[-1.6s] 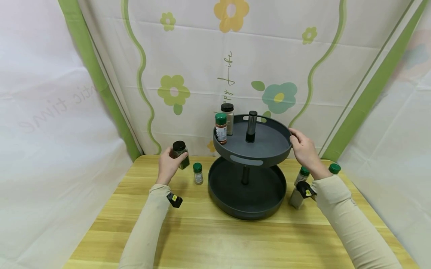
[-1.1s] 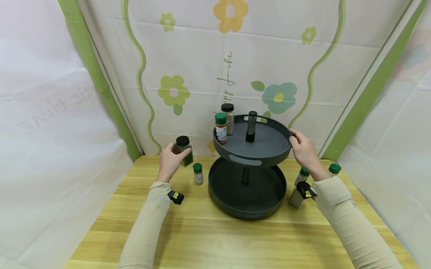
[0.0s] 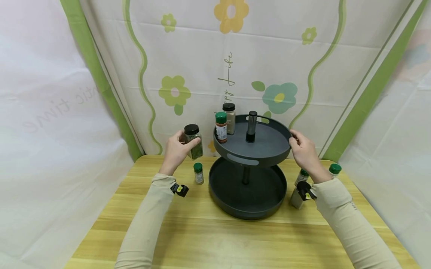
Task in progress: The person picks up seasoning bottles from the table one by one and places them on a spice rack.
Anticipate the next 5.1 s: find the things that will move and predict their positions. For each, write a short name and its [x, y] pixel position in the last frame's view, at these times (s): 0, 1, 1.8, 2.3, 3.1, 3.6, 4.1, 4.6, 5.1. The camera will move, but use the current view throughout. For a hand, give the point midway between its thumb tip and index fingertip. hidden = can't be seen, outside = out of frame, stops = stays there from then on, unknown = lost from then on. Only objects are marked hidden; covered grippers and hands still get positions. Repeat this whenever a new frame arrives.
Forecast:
black-capped jar of green herbs: [194, 141] [199, 132] [207, 127] [214, 126] [222, 126] [225, 128] [228, 133] stops
left hand: [195, 139] [201, 128] [210, 123] [216, 122] [224, 123] [228, 124] [230, 129] stops

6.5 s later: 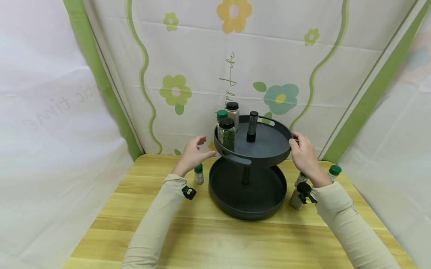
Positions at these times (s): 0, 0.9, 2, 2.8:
left hand: [211, 143] [198, 166] [202, 173] [201, 172]

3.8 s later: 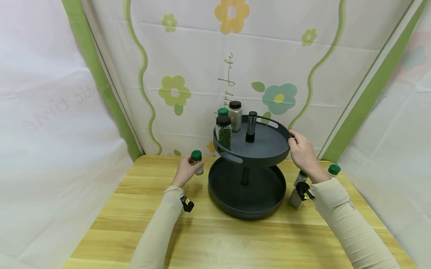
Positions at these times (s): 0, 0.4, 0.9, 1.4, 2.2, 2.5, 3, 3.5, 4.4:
green-capped bottle with white label: hidden [200, 158] [203, 151] [203, 147] [213, 134] [218, 130] [226, 131] [233, 135] [237, 141]

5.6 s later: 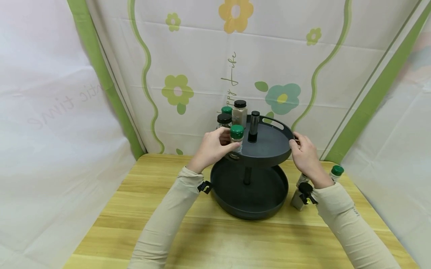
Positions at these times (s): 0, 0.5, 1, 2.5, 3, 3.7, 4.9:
left hand: [237, 139] [219, 142] [210, 157] [213, 171] stops
right hand: [296, 135] [303, 140] [302, 154] [306, 181] [303, 185] [303, 190] [304, 196]

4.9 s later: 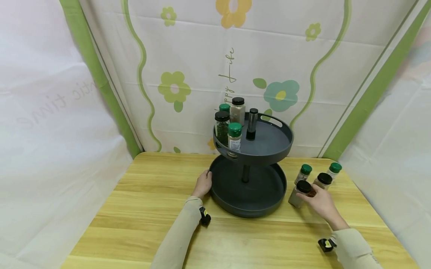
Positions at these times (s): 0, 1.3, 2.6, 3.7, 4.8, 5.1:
black-capped jar of gray-brown powder: [300, 194] [296, 179] [278, 180] [252, 188] [236, 192] [235, 192]
right hand: [302, 194] [298, 178] [279, 177] [252, 187] [235, 193] [233, 193]

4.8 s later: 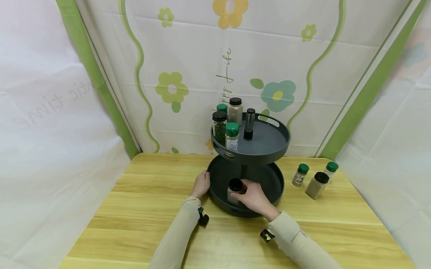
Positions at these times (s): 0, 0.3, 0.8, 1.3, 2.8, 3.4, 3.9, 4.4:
right hand: [233, 192] [231, 193] [229, 193] [237, 190] [299, 183] [316, 187] [326, 189] [326, 185]

